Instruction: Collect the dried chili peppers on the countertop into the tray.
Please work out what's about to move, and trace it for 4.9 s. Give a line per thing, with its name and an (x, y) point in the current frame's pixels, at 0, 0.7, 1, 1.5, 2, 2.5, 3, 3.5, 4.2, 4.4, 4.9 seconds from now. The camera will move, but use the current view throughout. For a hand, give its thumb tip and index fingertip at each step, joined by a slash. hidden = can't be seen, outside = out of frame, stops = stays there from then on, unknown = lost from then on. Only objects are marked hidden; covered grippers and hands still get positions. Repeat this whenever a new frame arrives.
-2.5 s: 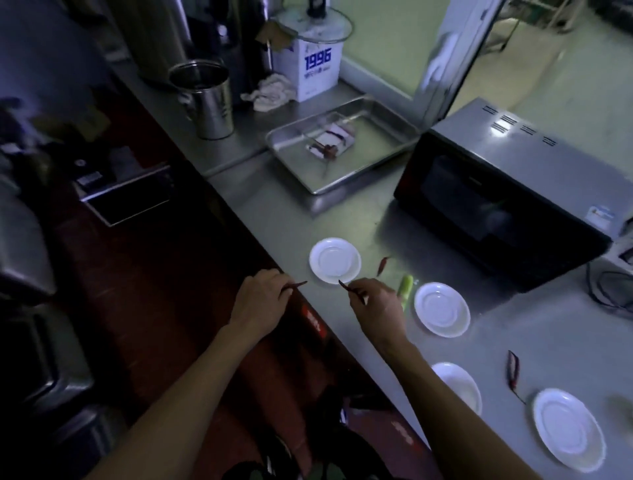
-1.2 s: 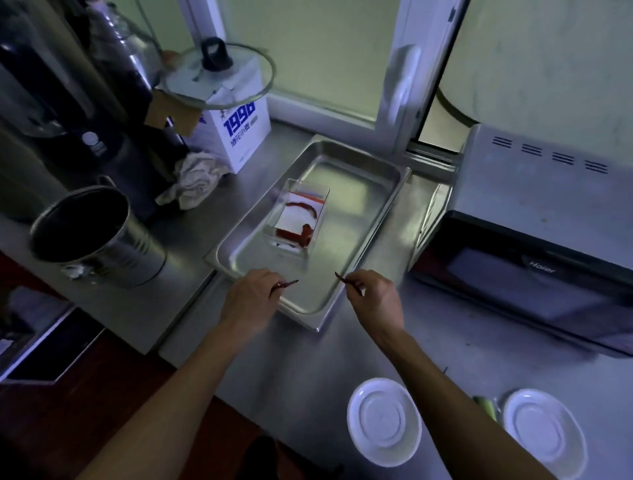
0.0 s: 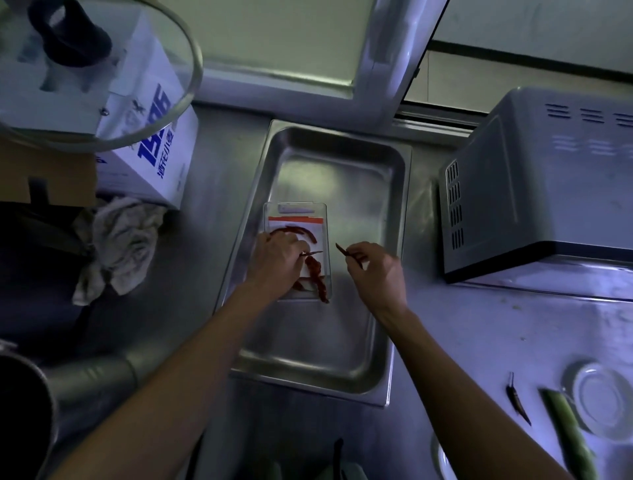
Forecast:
dried red chili pepper: (346, 252) (303, 242) (296, 243) (302, 248) (302, 248) (302, 248) (302, 248) (302, 248) (302, 248) hidden hidden
small dried red chili pepper: (517, 402) (517, 402) (517, 402) (517, 402) (517, 402) (517, 402) (517, 402) (521, 412) (524, 399) (547, 390) outside
left hand: (302, 256)/(306, 249) (266, 262)/(269, 251) (266, 261)/(269, 251) (271, 275)/(275, 263) (342, 310)/(343, 292) (505, 426)/(503, 402) (549, 464)/(549, 457) (531, 418)/(534, 417) (533, 405)/(535, 404) (556, 399)/(562, 398) outside
right hand: (353, 257)/(349, 250) (306, 246)/(305, 241) (298, 245)/(298, 243) (314, 261)/(311, 254) (383, 323)/(381, 305) (541, 454)/(536, 429) outside/(586, 478) (582, 468)/(574, 450) (601, 450)/(586, 432) (630, 443)/(616, 423) outside

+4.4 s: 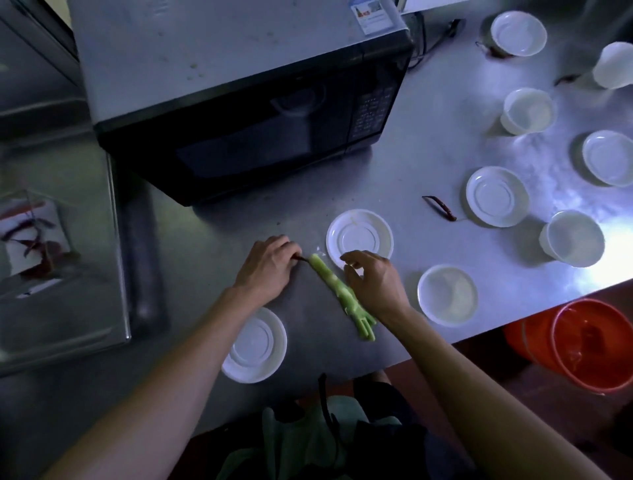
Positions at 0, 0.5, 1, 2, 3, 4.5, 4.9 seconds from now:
small dried red chili pepper: (300, 257) (383, 229) (403, 222) (251, 323) outside (7, 251) (28, 249)
long dark dried chili pepper: (440, 206) (440, 206) (436, 201) (277, 292) (28, 431) outside (1, 230)
left hand: (291, 261)/(295, 259) (379, 228)/(388, 228) (406, 216)/(409, 217) (239, 338)/(248, 331) outside outside outside/(4, 250)
right hand: (351, 268)/(343, 257) (443, 222)/(436, 206) (449, 203)/(445, 206) (294, 294)/(280, 289) (41, 433)/(21, 435) (19, 234)/(14, 229) (27, 229)/(22, 224)

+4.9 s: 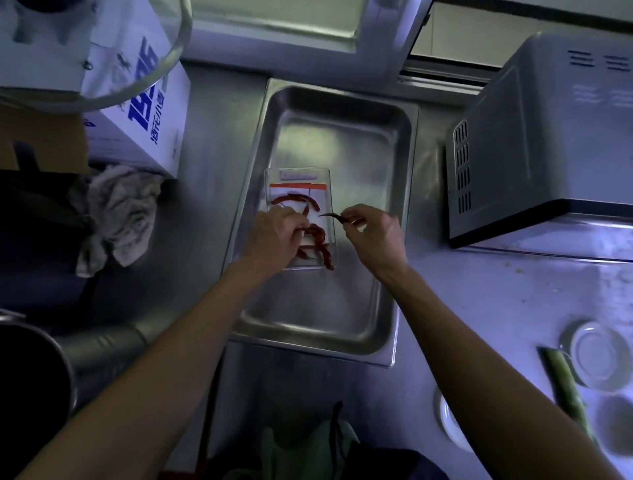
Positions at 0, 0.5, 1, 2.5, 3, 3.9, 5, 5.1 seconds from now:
small dried red chili pepper: (310, 229) (292, 230) (292, 230) (292, 230) (292, 230) hidden hidden hidden
long dark dried chili pepper: (338, 218) (293, 217) (286, 225) (296, 155) (296, 155) hidden hidden hidden
clear plastic box: (300, 218) (300, 218) (300, 218) (300, 148) (299, 139) (325, 197) hidden hidden
left hand: (297, 231)/(304, 225) (265, 244)/(269, 230) (275, 257)/(272, 237) (272, 188)/(281, 181) (277, 194)/(282, 181) (385, 326)/(389, 299) outside outside
right hand: (348, 222)/(344, 214) (307, 221)/(298, 212) (305, 221)/(299, 216) (311, 203)/(317, 174) (314, 200)/(323, 177) (435, 364)/(439, 341) outside outside

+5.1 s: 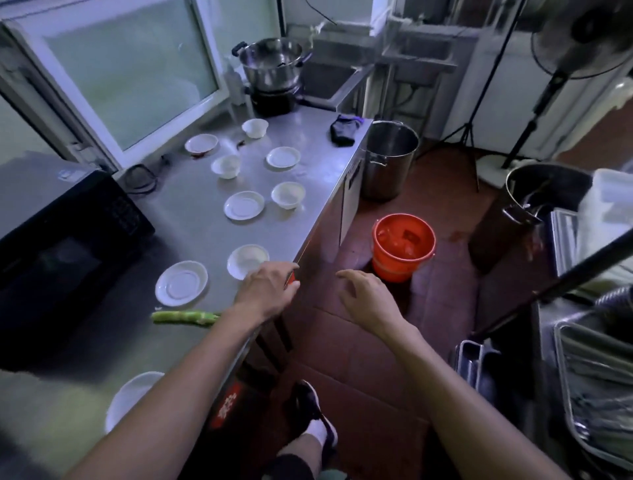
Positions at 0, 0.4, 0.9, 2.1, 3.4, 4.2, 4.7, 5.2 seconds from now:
dried red chili pepper: (240, 144) (240, 144) (240, 144) (240, 144) (236, 147) (217, 146) (217, 147) (221, 142)
left hand: (298, 281)/(297, 264) (313, 223)/(312, 214) (346, 184)/(345, 178) (276, 146)/(272, 145) (212, 143)/(209, 145) (195, 152)/(192, 156) (200, 157)/(198, 158) (202, 155)/(201, 157)
right hand: (341, 291)/(337, 273) (349, 230)/(347, 220) (374, 198)/(371, 190) (303, 141)/(298, 140) (238, 137)/(238, 143) (219, 141)/(220, 143) (218, 141)/(219, 145) (222, 137)/(222, 140)

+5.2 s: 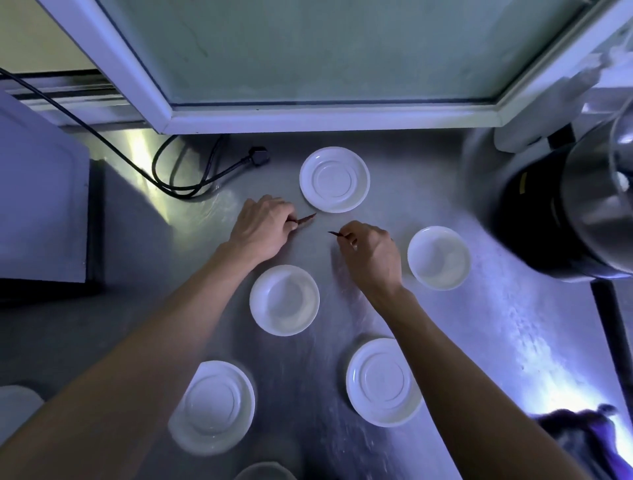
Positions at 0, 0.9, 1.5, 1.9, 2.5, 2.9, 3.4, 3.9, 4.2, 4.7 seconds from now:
dried red chili pepper: (341, 236) (327, 458) outside outside outside outside outside outside outside outside
dried red chili pepper with stem: (302, 220) (279, 359) outside outside outside outside outside outside outside outside
left hand: (294, 221)/(291, 220) (256, 389)/(268, 383) outside outside outside outside outside outside outside outside
right hand: (349, 237)/(345, 239) (345, 405)/(337, 402) outside outside outside outside outside outside outside outside

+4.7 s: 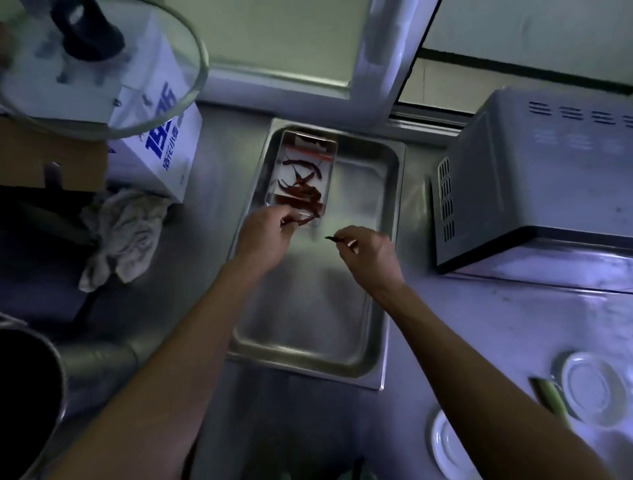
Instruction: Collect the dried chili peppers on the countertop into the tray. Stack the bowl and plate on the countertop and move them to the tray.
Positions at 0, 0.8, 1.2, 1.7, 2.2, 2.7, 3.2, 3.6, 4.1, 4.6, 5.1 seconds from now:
dried red chili pepper: (337, 240) (322, 176) (299, 159) (295, 173) (309, 194) hidden hidden hidden hidden hidden hidden
dried red chili pepper with stem: (302, 220) (302, 189) (297, 192) (297, 192) (297, 192) hidden hidden hidden hidden hidden hidden
left hand: (294, 225)/(299, 218) (290, 184)/(294, 179) (278, 189)/(284, 183) (280, 196)/(284, 190) (331, 261)/(332, 241) (438, 402)/(442, 369) outside outside outside outside outside
right hand: (341, 242)/(337, 235) (327, 186)/(322, 178) (307, 166)/(300, 161) (305, 172)/(302, 174) (373, 273)/(372, 254) (498, 432)/(501, 402) outside outside outside outside outside

